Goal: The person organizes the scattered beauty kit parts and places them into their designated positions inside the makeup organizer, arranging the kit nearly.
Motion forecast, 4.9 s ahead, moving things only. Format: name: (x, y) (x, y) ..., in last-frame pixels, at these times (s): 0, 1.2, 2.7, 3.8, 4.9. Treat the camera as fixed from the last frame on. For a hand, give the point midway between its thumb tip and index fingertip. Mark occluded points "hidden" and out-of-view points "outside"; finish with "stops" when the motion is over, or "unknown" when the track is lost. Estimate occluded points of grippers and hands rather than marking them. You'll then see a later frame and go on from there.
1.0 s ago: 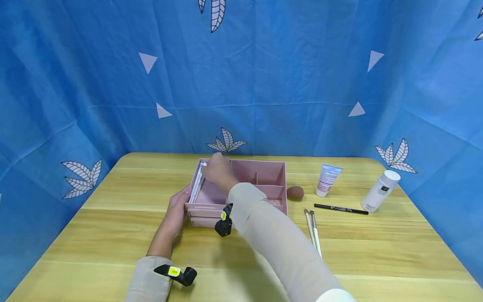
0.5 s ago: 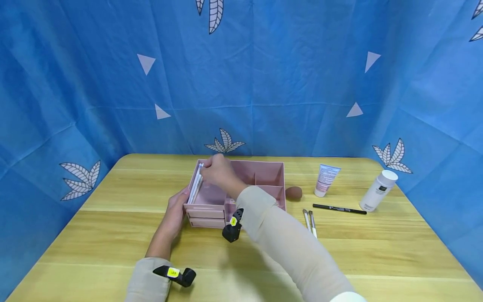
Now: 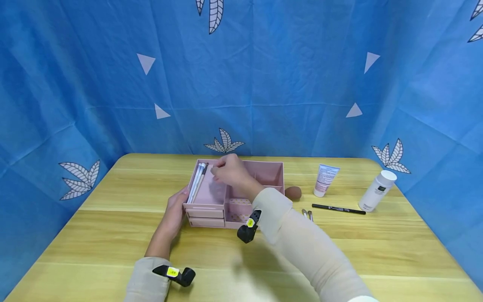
white makeup brush with brown tip: (311, 216) (311, 216) (311, 216) (323, 240) (324, 241)
right hand: (214, 169) (260, 177) (314, 212) (313, 223) (314, 225)

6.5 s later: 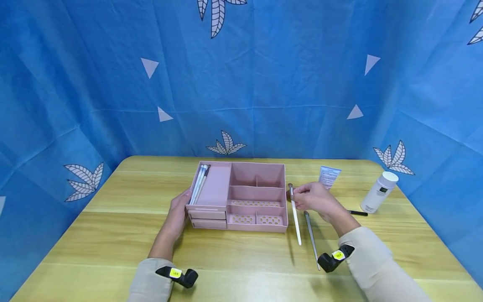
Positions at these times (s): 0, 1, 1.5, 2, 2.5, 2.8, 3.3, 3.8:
white makeup brush with brown tip: (295, 214) (253, 196) (234, 188) (221, 182) (212, 182) (208, 181) (207, 183) (206, 185)
right hand: (293, 195) (254, 180) (237, 171) (225, 165) (218, 165) (215, 165) (216, 166) (214, 172)

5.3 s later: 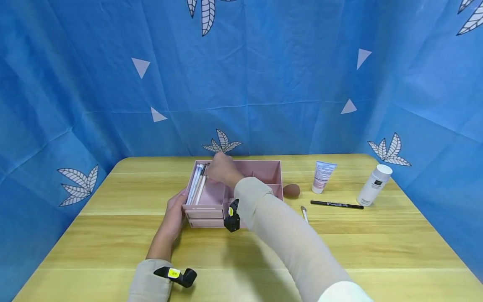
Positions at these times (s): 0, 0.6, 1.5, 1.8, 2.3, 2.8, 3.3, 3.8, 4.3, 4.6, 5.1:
slim makeup brush with pale tip: (306, 217) (306, 217) (306, 217) (306, 217) (306, 217) (306, 217) (306, 217) (306, 235) stops
right hand: (214, 173) (222, 167) (257, 175) (267, 179) (282, 187) (299, 203) (306, 214) (306, 220) (306, 221) (306, 220) (305, 217)

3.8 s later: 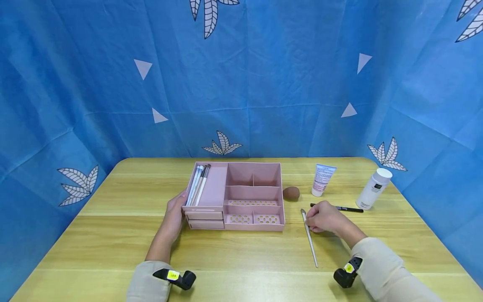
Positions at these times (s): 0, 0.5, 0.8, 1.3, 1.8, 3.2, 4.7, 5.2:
slim makeup brush with pale tip: (309, 237) (310, 238) (309, 237) (310, 235) (307, 220) (251, 197) (210, 181) (207, 184)
right hand: (306, 222) (305, 223) (305, 222) (304, 218) (304, 203) (251, 179) (215, 167) (215, 169)

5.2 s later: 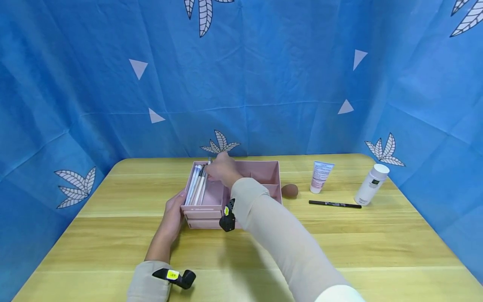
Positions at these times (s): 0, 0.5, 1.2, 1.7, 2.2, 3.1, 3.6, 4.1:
right hand: (213, 168) (212, 171) (215, 173) (215, 171) (228, 168) (264, 161) (285, 166) (294, 179)

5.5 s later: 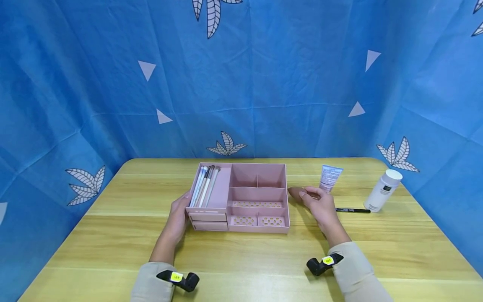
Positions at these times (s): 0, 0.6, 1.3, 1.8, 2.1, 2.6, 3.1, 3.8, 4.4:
brown makeup sponge: (297, 194) (300, 182) (251, 207) (243, 215) stops
right hand: (303, 190) (307, 181) (258, 205) (248, 213) (247, 216) (248, 217) (261, 208) (310, 188) (356, 199)

